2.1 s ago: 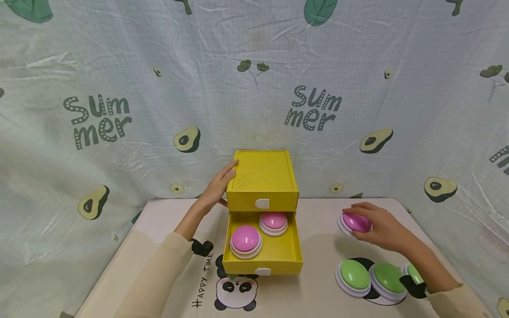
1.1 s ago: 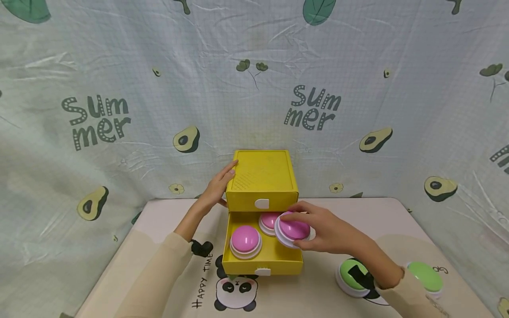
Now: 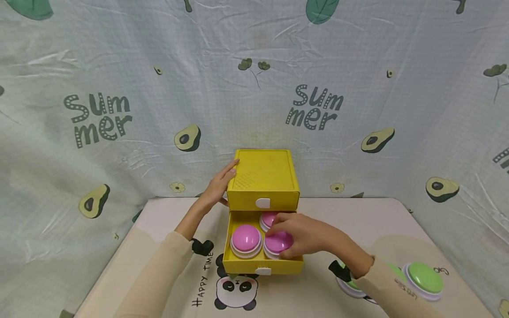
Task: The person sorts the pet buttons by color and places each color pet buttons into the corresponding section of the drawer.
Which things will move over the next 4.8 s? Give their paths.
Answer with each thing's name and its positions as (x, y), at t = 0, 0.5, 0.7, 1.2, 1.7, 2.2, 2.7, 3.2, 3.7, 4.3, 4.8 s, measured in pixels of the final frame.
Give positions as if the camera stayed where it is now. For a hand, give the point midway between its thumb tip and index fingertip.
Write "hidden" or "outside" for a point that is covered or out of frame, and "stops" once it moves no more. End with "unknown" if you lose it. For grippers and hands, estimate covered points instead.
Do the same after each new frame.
right hand: (269, 248) (271, 251) (272, 249) (273, 250) (275, 248) (276, 247) (271, 269) (264, 278) (258, 278) (258, 273) (257, 265)

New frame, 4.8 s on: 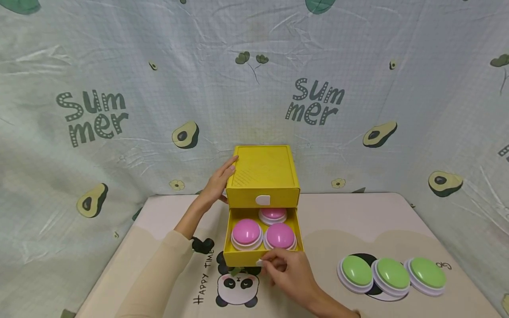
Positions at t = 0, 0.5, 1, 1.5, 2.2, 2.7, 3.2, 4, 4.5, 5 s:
pink pet button: (280, 237) (280, 227) (278, 218) (278, 212) hidden hidden hidden hidden hidden hidden
yellow drawer with white tab: (263, 242) (263, 236) (262, 227) (262, 223) (263, 217) stops
right hand: (258, 264) (258, 251) (256, 237) (258, 228) (258, 218) (258, 219) (261, 233) (259, 233) (259, 234) (261, 248)

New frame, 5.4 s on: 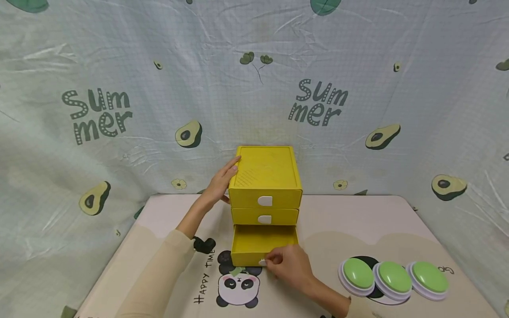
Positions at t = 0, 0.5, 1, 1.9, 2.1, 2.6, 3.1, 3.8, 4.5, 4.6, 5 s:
green pet button: (358, 276) (358, 276) (358, 276) (358, 276) (358, 276) (358, 276) (358, 275) (348, 266) (288, 247) (279, 249) (257, 252)
right hand: (262, 261) (260, 279) (256, 285) (308, 252) (321, 251) (342, 266) (348, 275) (336, 266) (279, 248) (270, 249) (249, 252)

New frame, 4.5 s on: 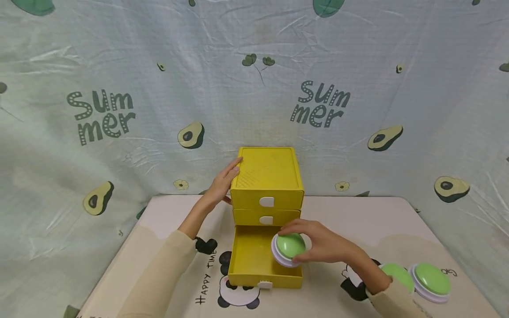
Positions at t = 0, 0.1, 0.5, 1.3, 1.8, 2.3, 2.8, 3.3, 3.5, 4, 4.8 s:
green pet button: (289, 248) (280, 250) (259, 253) (252, 256) stops
right hand: (281, 249) (272, 250) (251, 253) (244, 256) (243, 258) (257, 253) (297, 243) (341, 249) (355, 252) (377, 263) (382, 281)

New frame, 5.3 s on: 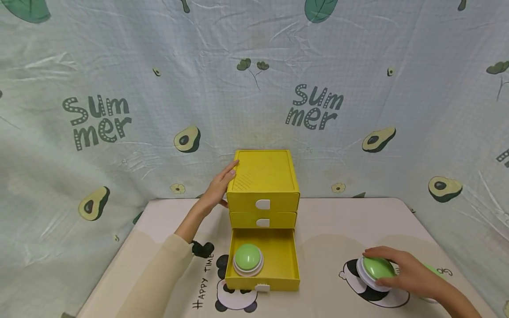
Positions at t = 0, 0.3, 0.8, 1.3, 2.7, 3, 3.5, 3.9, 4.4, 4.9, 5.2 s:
green pet button: (377, 270) (357, 259) (318, 245) (286, 246) (275, 252) (276, 252) (274, 247) (273, 243) stops
right hand: (364, 268) (345, 257) (307, 245) (275, 247) (265, 250) (266, 251) (272, 252) (271, 246) (272, 246) (271, 245) (275, 248)

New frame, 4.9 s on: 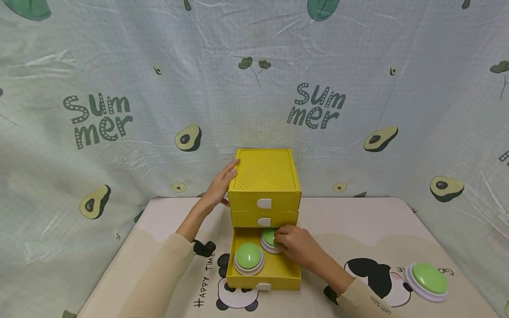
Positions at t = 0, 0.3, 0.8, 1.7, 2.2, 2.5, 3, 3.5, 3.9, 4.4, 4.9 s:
green pet button: (428, 280) (428, 280) (428, 280) (428, 280) (427, 281) (426, 280) (404, 266) (380, 254) (362, 248) (342, 240) (322, 237)
right hand: (272, 245) (276, 248) (314, 243) (408, 262) (411, 275) (410, 275) (391, 262) (367, 252) (351, 245) (331, 238) (310, 236)

